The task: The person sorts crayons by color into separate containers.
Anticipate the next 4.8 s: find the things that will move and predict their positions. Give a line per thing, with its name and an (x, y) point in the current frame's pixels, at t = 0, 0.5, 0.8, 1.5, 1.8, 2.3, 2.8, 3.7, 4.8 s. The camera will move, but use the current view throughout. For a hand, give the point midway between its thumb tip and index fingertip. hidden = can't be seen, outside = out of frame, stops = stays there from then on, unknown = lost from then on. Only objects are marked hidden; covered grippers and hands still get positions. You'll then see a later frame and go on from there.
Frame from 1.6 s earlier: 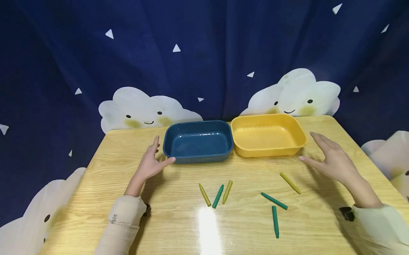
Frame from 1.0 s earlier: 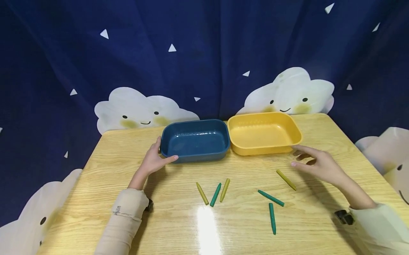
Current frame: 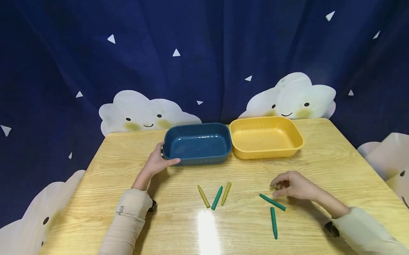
green crayon: (272, 202) (272, 202) (273, 200) (271, 188) (271, 180) (269, 171) (261, 159) (251, 139) (230, 125)
right hand: (273, 190) (272, 200) (274, 199) (273, 186) (271, 177) (268, 167) (260, 156) (250, 137) (229, 123)

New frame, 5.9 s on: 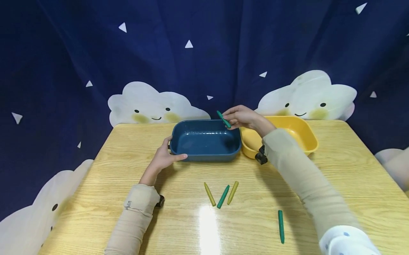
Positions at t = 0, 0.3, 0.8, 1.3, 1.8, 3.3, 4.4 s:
green crayon: (224, 119) (222, 120) (219, 127) (215, 127) (201, 121) (200, 144) (200, 144)
right hand: (224, 118) (223, 118) (220, 125) (215, 126) (202, 119) (203, 126) (220, 137)

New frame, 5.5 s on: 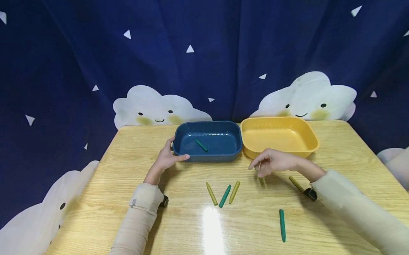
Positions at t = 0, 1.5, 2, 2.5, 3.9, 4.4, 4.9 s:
green crayon: (282, 225) (282, 225) (284, 226) (279, 219) (264, 192) (261, 179) (258, 166)
right hand: (256, 173) (283, 214) (285, 216) (283, 210) (273, 186) (271, 174) (270, 161)

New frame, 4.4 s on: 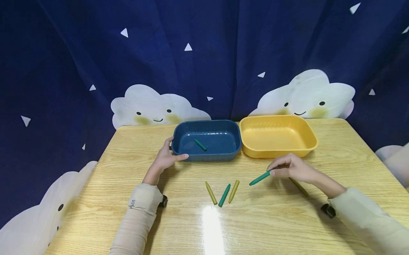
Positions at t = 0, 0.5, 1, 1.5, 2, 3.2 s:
green crayon: (260, 178) (257, 165) (254, 153) (250, 141) (244, 128) (220, 106)
right hand: (270, 173) (269, 160) (266, 149) (262, 136) (255, 122) (231, 101)

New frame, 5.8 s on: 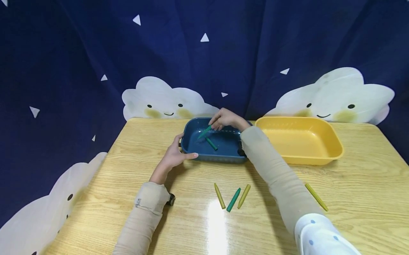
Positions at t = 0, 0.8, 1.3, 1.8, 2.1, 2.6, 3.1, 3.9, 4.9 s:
right hand: (212, 126) (212, 126) (212, 124) (219, 126) (225, 128) (234, 136) (240, 142) (242, 156) (238, 180)

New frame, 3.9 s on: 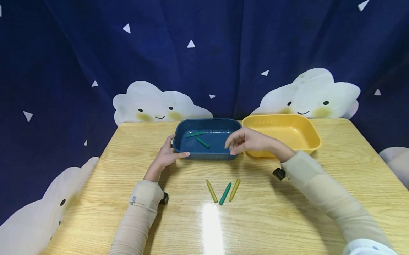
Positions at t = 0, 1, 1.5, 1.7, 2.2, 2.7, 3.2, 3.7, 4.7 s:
green crayon: (225, 193) (225, 193) (225, 193) (225, 193) (225, 194) (224, 192) (224, 187) (223, 181) (221, 156)
right hand: (230, 151) (227, 174) (229, 179) (229, 181) (231, 184) (230, 180) (229, 176) (230, 170) (230, 146)

